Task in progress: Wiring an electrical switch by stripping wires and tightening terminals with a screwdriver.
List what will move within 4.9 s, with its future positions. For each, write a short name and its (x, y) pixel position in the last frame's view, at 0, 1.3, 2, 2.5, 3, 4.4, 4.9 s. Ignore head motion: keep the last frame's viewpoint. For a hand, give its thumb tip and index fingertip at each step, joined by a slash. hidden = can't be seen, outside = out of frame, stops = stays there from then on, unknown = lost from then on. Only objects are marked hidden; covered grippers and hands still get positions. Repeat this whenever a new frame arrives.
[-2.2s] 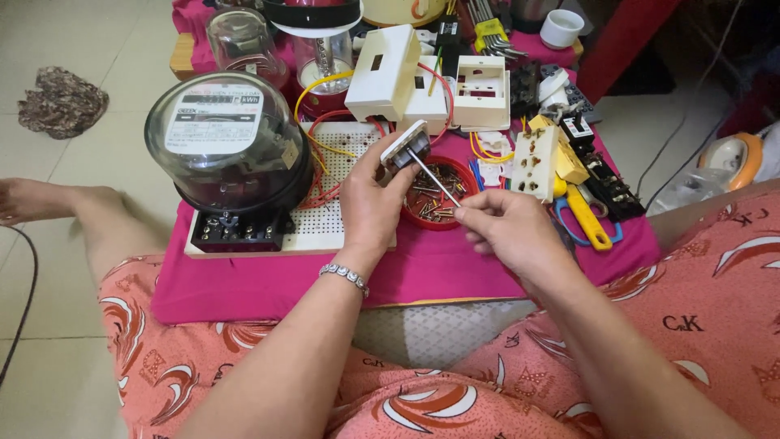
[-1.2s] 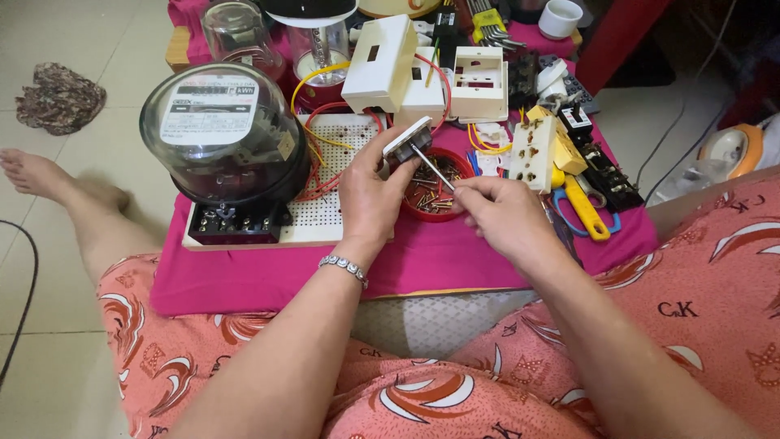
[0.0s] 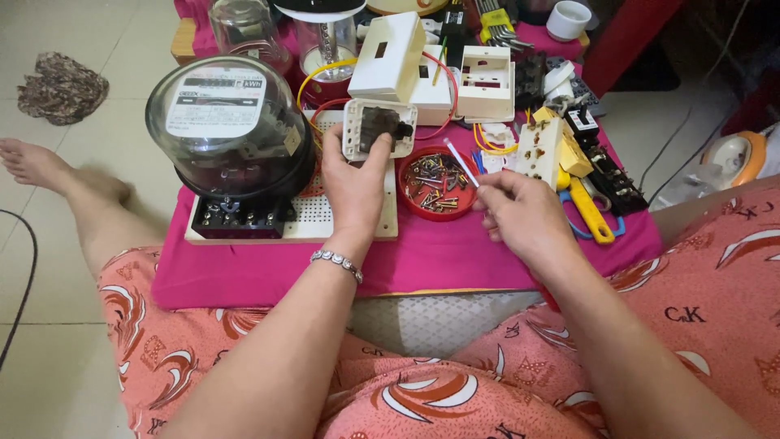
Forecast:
white socket faceplate with black switch: (378, 128) (453, 178) (448, 146) (501, 132) (549, 107) (488, 74) (488, 74)
dark socket terminal block: (378, 127) (416, 169) (376, 165) (365, 158) (372, 154) (419, 135) (451, 172)
red-handled screwdriver: (490, 205) (498, 230) (513, 172) (514, 230) (546, 193) (515, 170) (526, 173)
brass socket contacts: hidden hidden (421, 150) (387, 180) (382, 182) (438, 163) (447, 204)
left hand: (387, 137)/(356, 125) (444, 192)/(418, 153) (338, 143)/(372, 148) (328, 143)/(366, 149) (334, 136)/(379, 142) (382, 108)/(429, 122) (422, 137)/(448, 159)
right hand: (485, 193)/(476, 185) (475, 168)/(473, 176) (482, 151)/(487, 125) (538, 143)/(537, 137) (554, 128)/(595, 107) (461, 155)/(469, 142) (471, 164)/(472, 149)

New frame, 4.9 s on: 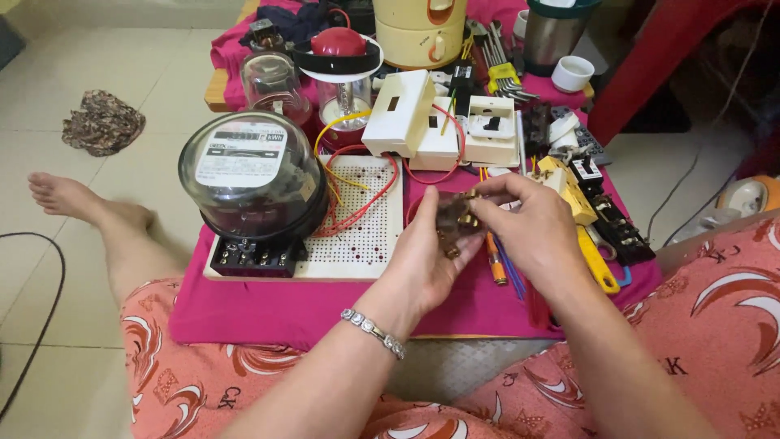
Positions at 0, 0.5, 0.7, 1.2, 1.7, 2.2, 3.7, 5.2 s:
dark socket terminal block: (456, 216) (457, 226) (457, 228) (407, 195) (414, 196) (397, 191) (442, 214) (457, 199)
red-handled screwdriver: (529, 219) (519, 212) (517, 209) (491, 236) (478, 244) (483, 235) (514, 222) (511, 214)
brass socket contacts: (452, 246) (447, 254) (447, 255) (415, 232) (415, 236) (416, 225) (452, 221) (457, 196)
left hand: (428, 183)/(454, 202) (444, 190)/(462, 211) (448, 190)/(463, 214) (381, 172)/(417, 176) (382, 173)/(424, 172) (375, 174)/(387, 177) (447, 208)/(439, 193) (432, 171)/(444, 185)
right hand: (475, 209)/(476, 195) (462, 213)/(469, 202) (467, 209)/(468, 202) (439, 218)/(441, 211) (422, 250)/(419, 233) (429, 242)/(428, 231) (462, 210)/(464, 213) (449, 225)/(465, 182)

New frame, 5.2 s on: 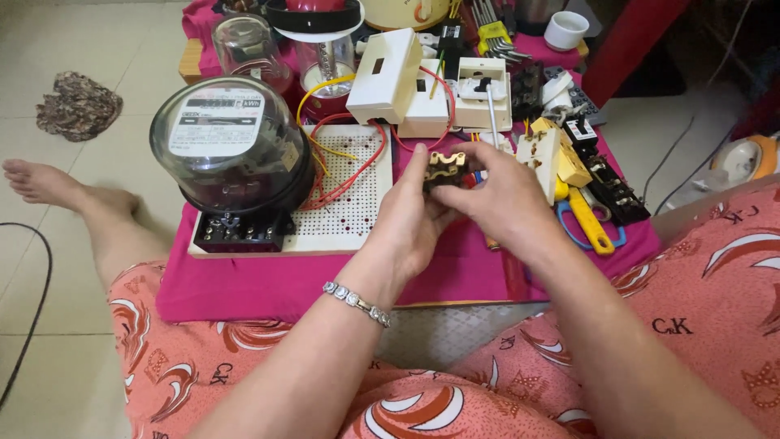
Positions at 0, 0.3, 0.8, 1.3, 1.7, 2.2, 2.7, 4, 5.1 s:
dark socket terminal block: (446, 169) (512, 113) (558, 93) (530, 97) stops
red-handled screwdriver: (502, 183) (540, 156) (568, 86) (539, 80) (508, 125) (520, 102) (517, 71) (519, 181) (519, 181)
cream switch box with slotted cover: (384, 76) (384, 76) (384, 76) (384, 76) (384, 76) (384, 76) (395, 71) (378, 127) (413, 125)
small orange tester screwdriver: (490, 235) (490, 235) (490, 235) (490, 235) (490, 235) (490, 235) (490, 235) (490, 235) (507, 157)
white rectangular trim frame: hidden hidden hidden hidden (383, 72) (383, 72) (387, 68) (371, 120) (403, 110)
brass socket contacts: (446, 166) (511, 107) (555, 89) hidden hidden hidden hidden hidden hidden
left hand: (419, 139)/(433, 157) (415, 128)/(415, 140) (414, 152)/(411, 125) (411, 161)/(406, 134) (407, 144)/(384, 118) (407, 125)/(368, 90) (408, 110)/(351, 93) (389, 167)/(336, 141) (390, 151)/(362, 137)
right hand: (439, 196)/(454, 152) (486, 130)/(521, 101) (542, 115)/(574, 82) (541, 102)/(560, 82) (493, 183)/(486, 165) (512, 155)/(490, 130) (516, 144)/(511, 118) (512, 168)/(506, 149) (490, 148)/(494, 151)

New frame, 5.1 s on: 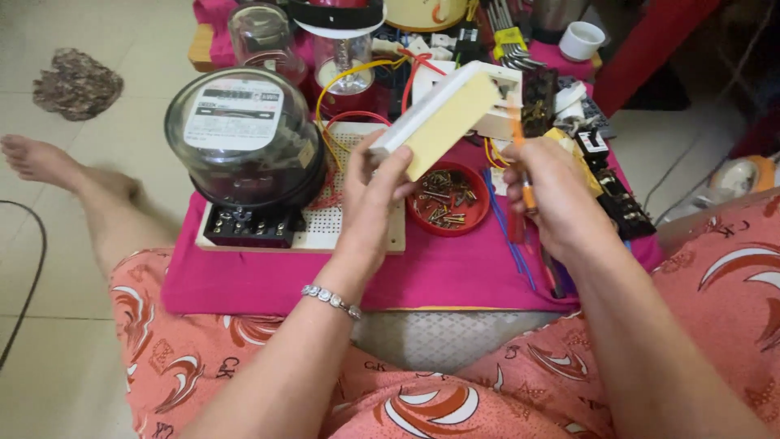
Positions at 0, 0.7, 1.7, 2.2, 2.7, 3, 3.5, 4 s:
cream switch box with slotted cover: (436, 122) (467, 136) (439, 157) (383, 121) (397, 121) (407, 120) (411, 138) (407, 139)
small orange tester screwdriver: (522, 159) (522, 170) (481, 173) (447, 186) (465, 216) (467, 219) (471, 221) (487, 227)
white rectangular trim frame: (425, 107) (461, 123) (450, 151) (404, 109) (434, 117) (446, 120) (449, 137) (451, 141)
left hand: (412, 146)/(381, 132) (438, 153)/(406, 139) (436, 143)/(440, 147) (412, 118)/(341, 121) (446, 138)/(356, 96) (452, 141)/(366, 94) (454, 155)/(376, 111) (440, 162)/(376, 116)
right hand: (506, 149)/(509, 152) (524, 110)/(513, 131) (465, 150)/(460, 149) (462, 192)/(447, 171) (464, 190)/(459, 168) (464, 195)/(461, 165) (461, 201)/(461, 168) (470, 203)/(456, 173)

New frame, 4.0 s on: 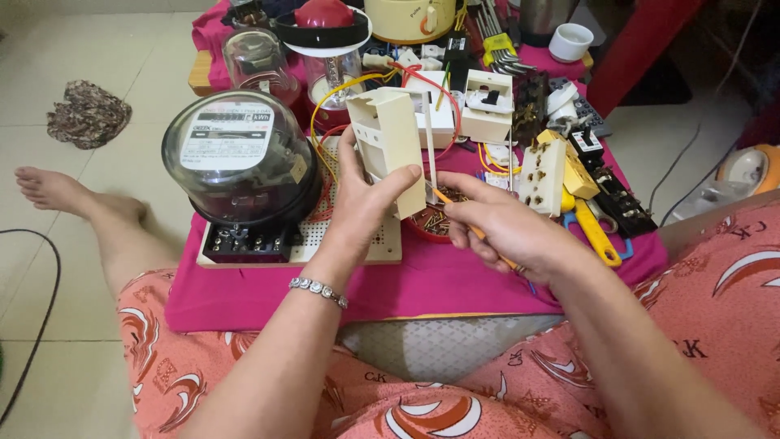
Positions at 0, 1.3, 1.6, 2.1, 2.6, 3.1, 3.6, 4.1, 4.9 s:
red-handled screwdriver: (512, 171) (512, 171) (512, 171) (512, 171) (512, 171) (512, 171) (512, 171) (512, 171) (483, 200)
cream switch box with slotted cover: (388, 146) (375, 161) (372, 166) (371, 164) (383, 161) (367, 158) (359, 160) (358, 165) (382, 157)
small orange tester screwdriver: (475, 229) (541, 164) (616, 107) (561, 108) (514, 135) (467, 186) (514, 191) hidden hidden
white rectangular trim frame: (430, 146) (483, 106) (562, 85) (532, 88) stops
left hand: (420, 167)/(358, 125) (382, 153)/(381, 152) (372, 162)/(393, 161) (368, 162)/(391, 159) (363, 150)/(389, 157) (340, 145)/(373, 157) (342, 132)/(350, 141) (348, 146)/(337, 146) (401, 150)/(370, 131)
right hand: (453, 207)/(440, 177) (527, 137)/(521, 142) (597, 97)/(587, 106) (546, 112)/(540, 106) (507, 139)/(504, 132) (459, 189)/(460, 171) (505, 209)/(523, 171) (503, 197)/(510, 199) (499, 188)/(503, 196)

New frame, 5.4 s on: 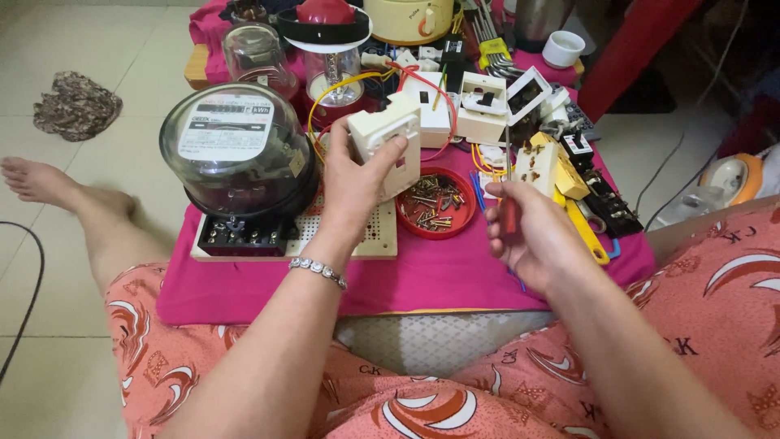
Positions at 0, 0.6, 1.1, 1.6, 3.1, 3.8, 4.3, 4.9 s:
red-handled screwdriver: (508, 195) (488, 215) (476, 219) (476, 225) (471, 231) (469, 235) stops
left hand: (411, 143)/(369, 114) (400, 147)/(383, 88) (398, 149)/(384, 104) (398, 154)/(383, 110) (395, 164)/(378, 119) stops
right hand: (502, 181)/(490, 186) (494, 236)/(482, 201) (487, 239)/(470, 211) (489, 244)/(469, 218) (513, 246)/(517, 276) (506, 247)/(467, 233) (491, 255)/(466, 230) (484, 261)/(469, 231)

